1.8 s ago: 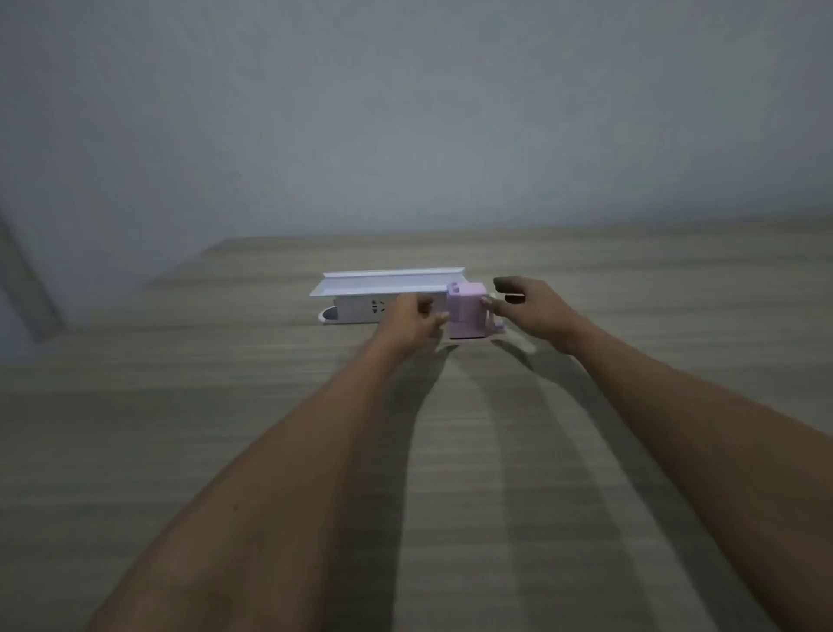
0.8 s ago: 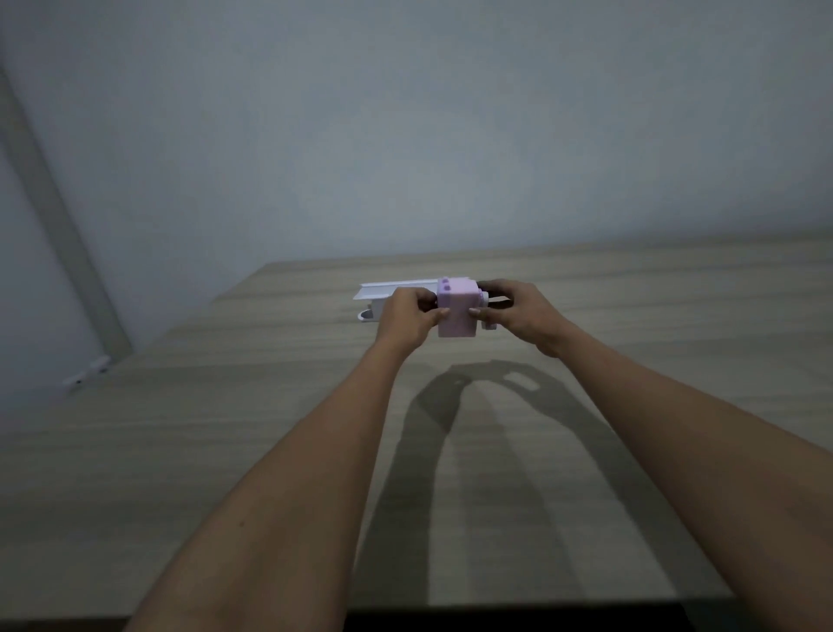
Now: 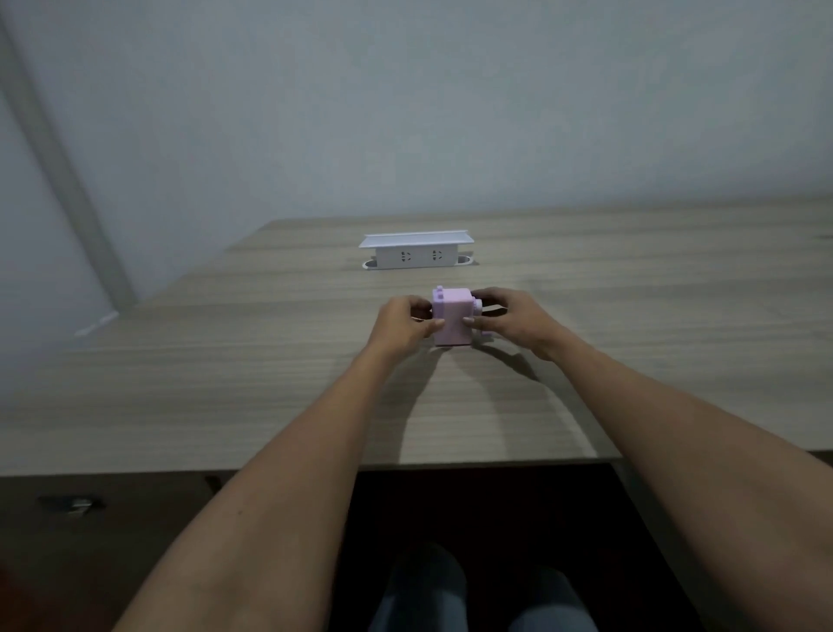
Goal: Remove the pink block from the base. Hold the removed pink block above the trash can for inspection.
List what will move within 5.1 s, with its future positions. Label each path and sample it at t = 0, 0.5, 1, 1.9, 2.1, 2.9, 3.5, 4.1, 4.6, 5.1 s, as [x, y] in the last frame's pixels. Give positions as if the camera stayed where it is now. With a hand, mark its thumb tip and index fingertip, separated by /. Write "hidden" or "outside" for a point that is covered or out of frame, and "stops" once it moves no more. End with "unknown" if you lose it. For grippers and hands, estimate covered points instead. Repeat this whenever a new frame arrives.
small translucent pink drawer: [442, 336] [445, 335] [400, 328] [566, 232] [665, 242] outside outside outside outside outside
left hand: [442, 329]/[432, 314] [446, 346]/[434, 311] [393, 343]/[377, 306] [557, 252]/[528, 211] [652, 262]/[621, 235] outside outside outside outside outside
right hand: [466, 324]/[470, 297] [467, 328]/[467, 302] [467, 331]/[467, 305] [584, 240]/[576, 224] [689, 255]/[676, 235] outside outside outside outside outside

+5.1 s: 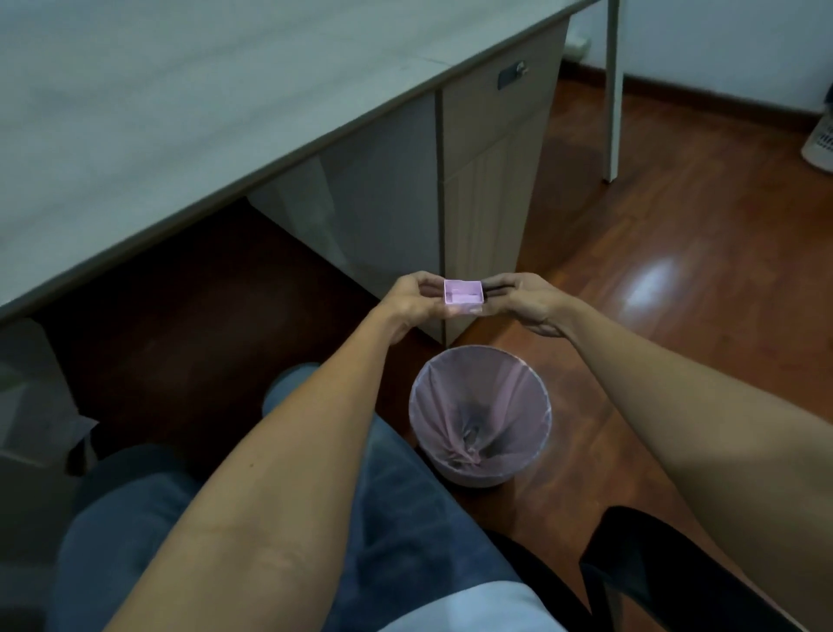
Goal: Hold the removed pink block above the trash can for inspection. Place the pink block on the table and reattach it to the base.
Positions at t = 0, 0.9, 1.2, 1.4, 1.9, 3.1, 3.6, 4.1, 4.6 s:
small translucent pink drawer: [463, 295] outside outside outside outside outside outside outside outside
left hand: [460, 316]/[447, 292] outside outside outside outside outside outside outside outside
right hand: [477, 322]/[472, 297] outside outside outside outside outside outside outside outside

